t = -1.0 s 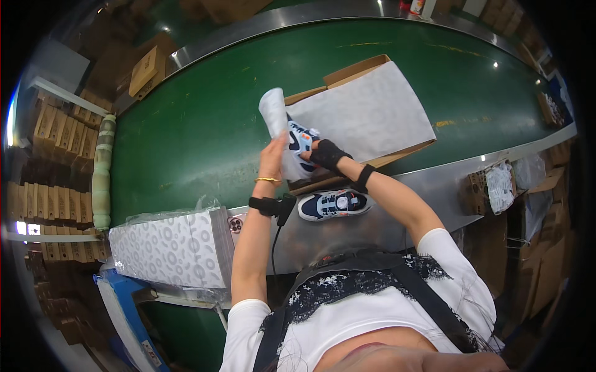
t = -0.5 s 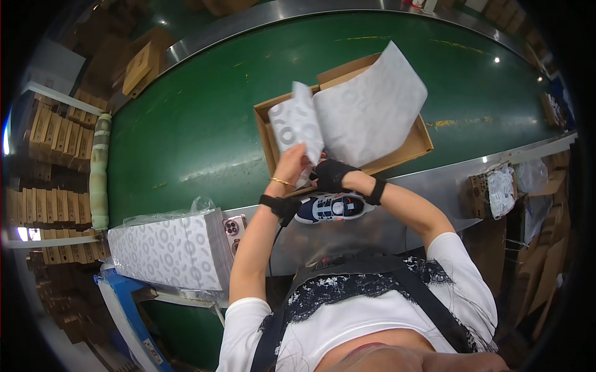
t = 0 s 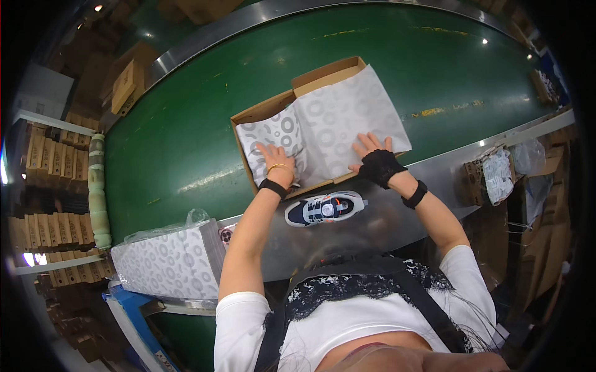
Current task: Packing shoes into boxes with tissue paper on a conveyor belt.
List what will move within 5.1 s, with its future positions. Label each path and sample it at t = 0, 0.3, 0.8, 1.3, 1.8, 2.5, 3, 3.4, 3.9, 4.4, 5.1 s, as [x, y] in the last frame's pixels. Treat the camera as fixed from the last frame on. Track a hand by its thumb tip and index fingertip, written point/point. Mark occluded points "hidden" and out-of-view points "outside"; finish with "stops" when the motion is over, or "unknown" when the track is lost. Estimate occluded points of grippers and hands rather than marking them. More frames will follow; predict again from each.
brown cardboard shoe box: [312, 128] [312, 128] [312, 128] [312, 128] [294, 135] [252, 153] [243, 171] [221, 234] [177, 337] outside outside
patterned white tissue paper sheet: [319, 130] [306, 136] [306, 136] [306, 136] [306, 136] hidden hidden hidden hidden hidden hidden
navy and white kids' sneaker: [325, 208] [325, 207] [316, 201] [270, 159] [275, 144] hidden hidden hidden hidden hidden hidden
left hand: [295, 180]/[290, 159] [306, 211]/[295, 185] [308, 237]/[292, 211] [266, 194]/[286, 191] [284, 156]/[285, 171] [253, 179]/[254, 182] [226, 182]/[253, 165] [205, 245]/[221, 221] [179, 328]/[185, 311] [220, 247]/[255, 224] [258, 243]/[304, 231]
right hand: [355, 168]/[358, 147] [359, 187]/[363, 179] [349, 224]/[344, 178] [329, 211]/[326, 164] [326, 186]/[329, 180] [300, 175]/[278, 166] [320, 147]/[315, 106] [324, 169]/[316, 145] [356, 212]/[361, 191] [356, 218]/[363, 194] [300, 239]/[292, 215]

